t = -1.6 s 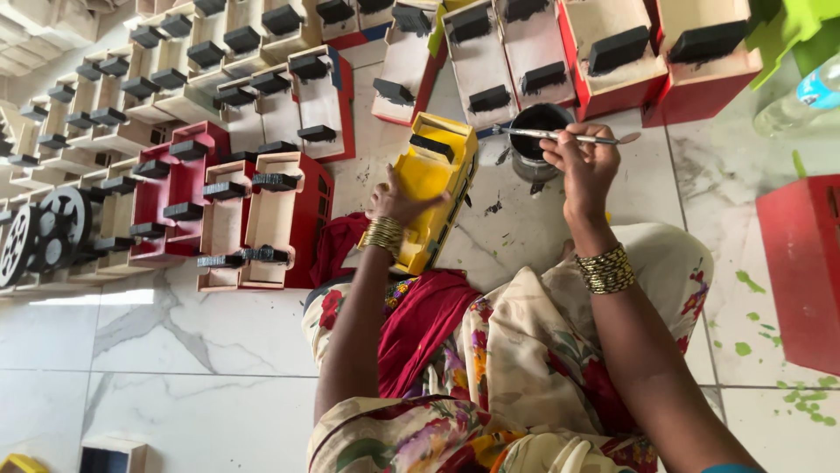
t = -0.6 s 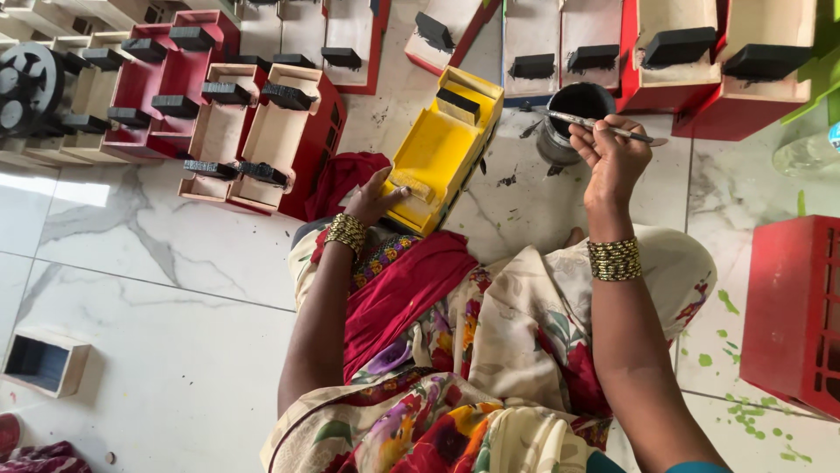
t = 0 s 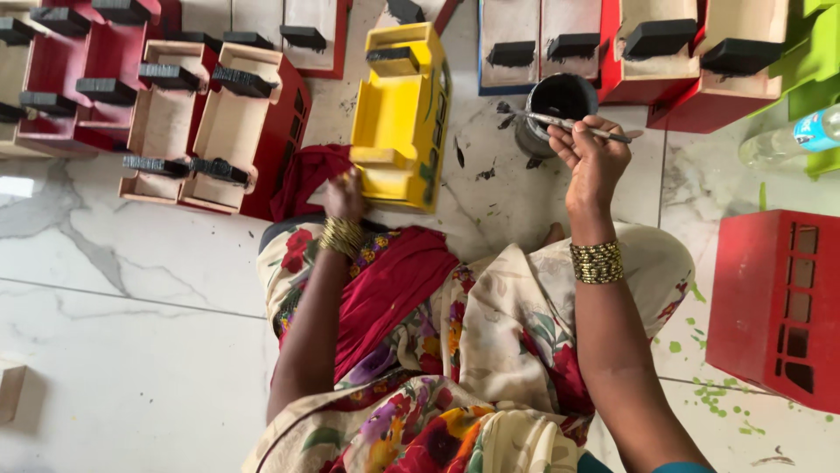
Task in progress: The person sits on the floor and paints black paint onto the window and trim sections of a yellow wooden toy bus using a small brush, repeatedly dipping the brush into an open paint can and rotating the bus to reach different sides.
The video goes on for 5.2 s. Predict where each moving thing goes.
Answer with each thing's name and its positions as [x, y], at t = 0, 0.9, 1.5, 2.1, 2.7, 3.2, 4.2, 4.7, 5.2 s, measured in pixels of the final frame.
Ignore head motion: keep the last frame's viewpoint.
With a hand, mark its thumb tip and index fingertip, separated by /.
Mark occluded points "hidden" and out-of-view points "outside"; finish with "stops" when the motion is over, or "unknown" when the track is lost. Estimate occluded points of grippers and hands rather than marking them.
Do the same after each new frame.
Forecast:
yellow wooden toy bus: [398, 118] [449, 148] [451, 211] [443, 180] [431, 176] [440, 177] [442, 182] [444, 184] [452, 185]
small paintbrush: [575, 126] [626, 128] [561, 132] [601, 142] [480, 171] [437, 188] [444, 212] [442, 211] [429, 212]
left hand: [358, 158]/[356, 175] [384, 88]/[376, 67] [358, 170]/[366, 158] [359, 168]/[364, 162] [354, 134]/[356, 128] [360, 145]/[361, 126] [351, 142]/[366, 150] stops
right hand: [580, 125]/[588, 120] [632, 134]/[644, 132] [563, 128]/[559, 126] [621, 149]/[624, 145] [488, 179]/[495, 176] [444, 198]/[446, 194] [449, 219]/[451, 215] [448, 225]/[450, 224] [431, 226]/[432, 221]

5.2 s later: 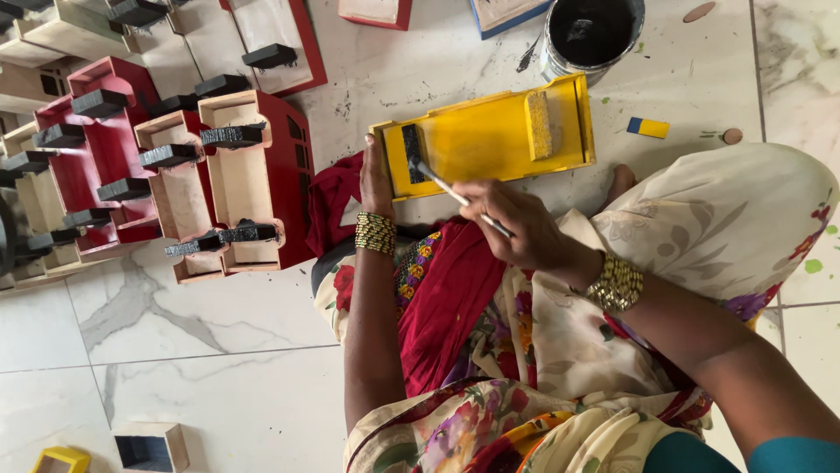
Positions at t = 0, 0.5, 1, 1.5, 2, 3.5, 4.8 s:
yellow wooden toy bus: [482, 138] [479, 140] [464, 146] [464, 148] stops
small paintbrush: [463, 200] [471, 185] [479, 175] [484, 177] [481, 184] [483, 186] [473, 162]
left hand: [366, 137]/[373, 133] [365, 139]/[371, 137] [352, 147]/[367, 141] [351, 149]/[358, 147] [351, 150]/[362, 146] [349, 153]/[353, 148] [349, 154]/[354, 150]
right hand: [471, 214]/[470, 210] [478, 187]/[480, 189] [489, 177]/[493, 172] [491, 180]/[496, 176] [489, 190]/[492, 187] [491, 196]/[495, 191] [483, 158]/[488, 154]

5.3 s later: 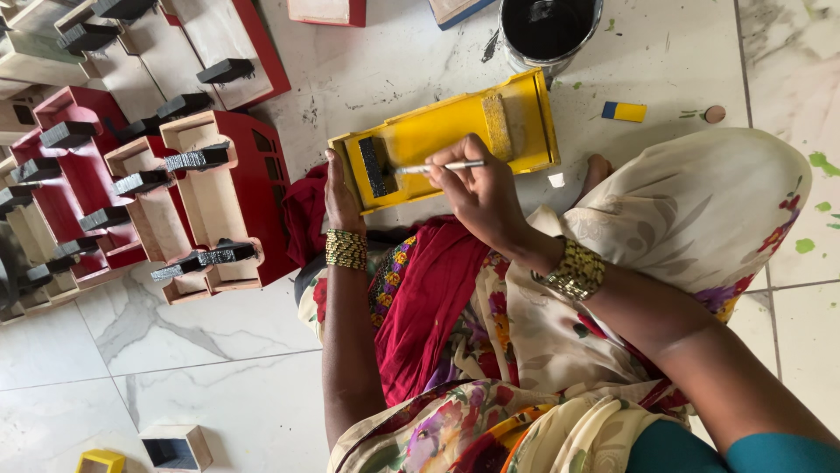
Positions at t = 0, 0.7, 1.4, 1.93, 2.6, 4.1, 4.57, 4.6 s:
yellow wooden toy bus: [442, 138] [444, 140] [442, 146] [445, 158] [442, 139] stops
small paintbrush: [436, 167] [445, 179] [515, 87] [564, 3] outside [429, 139] stops
left hand: [328, 155]/[334, 147] [329, 153]/[337, 147] [330, 151]/[338, 146] [334, 171]/[341, 161] [331, 149]/[342, 141] stops
right hand: [439, 170]/[442, 164] [449, 176]/[453, 173] [523, 89]/[534, 79] outside/[563, 2] outside [433, 137]/[439, 134] stops

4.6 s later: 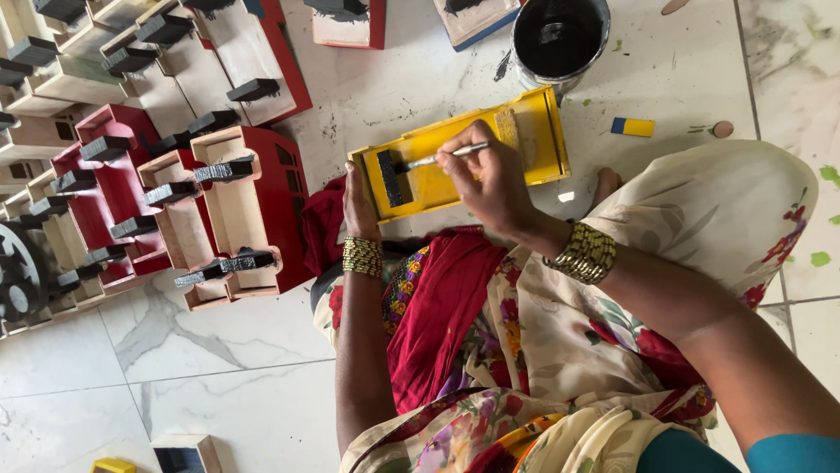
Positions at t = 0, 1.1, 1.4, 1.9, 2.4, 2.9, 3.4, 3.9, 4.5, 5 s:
yellow wooden toy bus: [454, 154] [455, 155] [456, 154] [454, 156] [452, 157] [452, 152] [456, 137] [448, 154] [466, 137] [481, 116]
small paintbrush: [442, 156] [452, 154] [437, 149] [434, 169] [439, 137] [458, 151] [460, 173] [434, 153] [472, 181] [468, 140]
right hand: [441, 153]/[450, 151] [454, 142]/[467, 142] [435, 148]/[447, 146] [427, 167]/[437, 161] [438, 130]/[449, 127] [459, 147]/[470, 144] [463, 162]/[472, 160] [437, 150]/[446, 151] [479, 183]/[485, 180] [470, 146]/[477, 141]

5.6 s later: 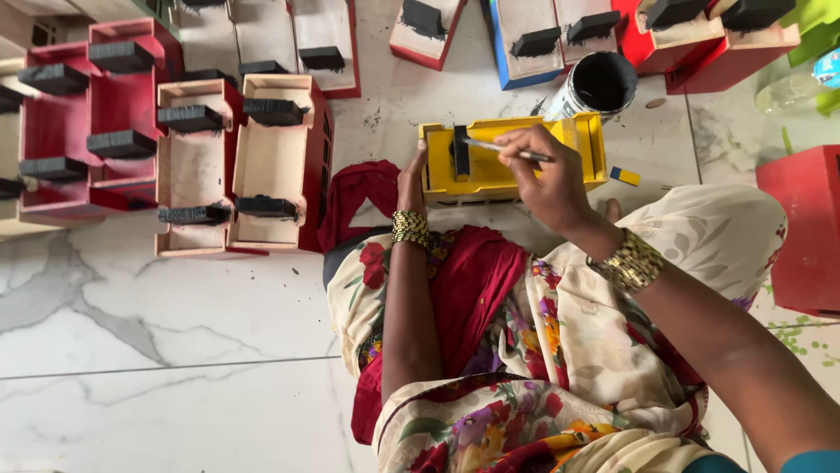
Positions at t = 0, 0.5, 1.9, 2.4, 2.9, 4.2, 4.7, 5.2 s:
yellow wooden toy bus: [505, 160] [452, 145] [416, 143] [413, 144] [410, 146] stops
small paintbrush: [507, 150] [564, 161] [526, 188] [518, 189] [511, 191] [502, 186] [509, 193] [534, 168]
left hand: [420, 137]/[427, 148] [378, 176]/[386, 169] [362, 193]/[386, 197] [366, 193]/[387, 199] [364, 194]/[379, 196] [355, 202]/[374, 201] [355, 200]/[373, 199] [352, 210]/[368, 198]
right hand: [504, 159]/[506, 157] [573, 161]/[586, 155] [528, 191]/[534, 189] [522, 189]/[527, 189] [516, 190]/[521, 189] [506, 185]/[512, 188] [515, 191]/[521, 192] [539, 171]/[546, 168]

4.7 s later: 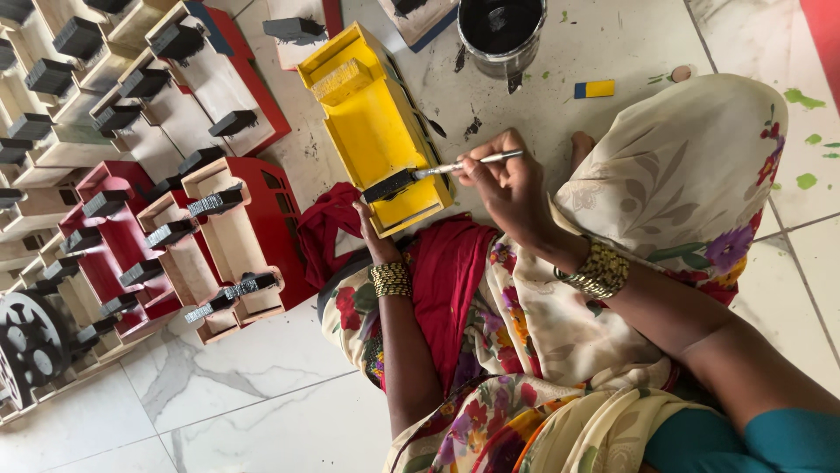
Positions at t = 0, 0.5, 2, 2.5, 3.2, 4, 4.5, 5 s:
yellow wooden toy bus: [375, 129] [376, 129] [406, 136] [416, 109] [420, 96] [424, 86] stops
small paintbrush: [466, 164] [469, 139] [459, 171] [428, 196] [428, 195] [420, 175] [391, 177] [505, 167]
left hand: [352, 205]/[372, 191] [352, 218]/[368, 192] [323, 201]/[334, 186] [327, 179]/[344, 162] [336, 162]/[347, 142] [340, 159]/[355, 144] [342, 162]/[358, 143] [374, 148]/[358, 144]
right hand: [470, 160]/[479, 157] [476, 139]/[482, 132] [467, 174]/[472, 166] [434, 198]/[439, 199] [436, 199]/[441, 199] [424, 173]/[422, 178] [396, 174]/[385, 177] [522, 172]/[528, 174]

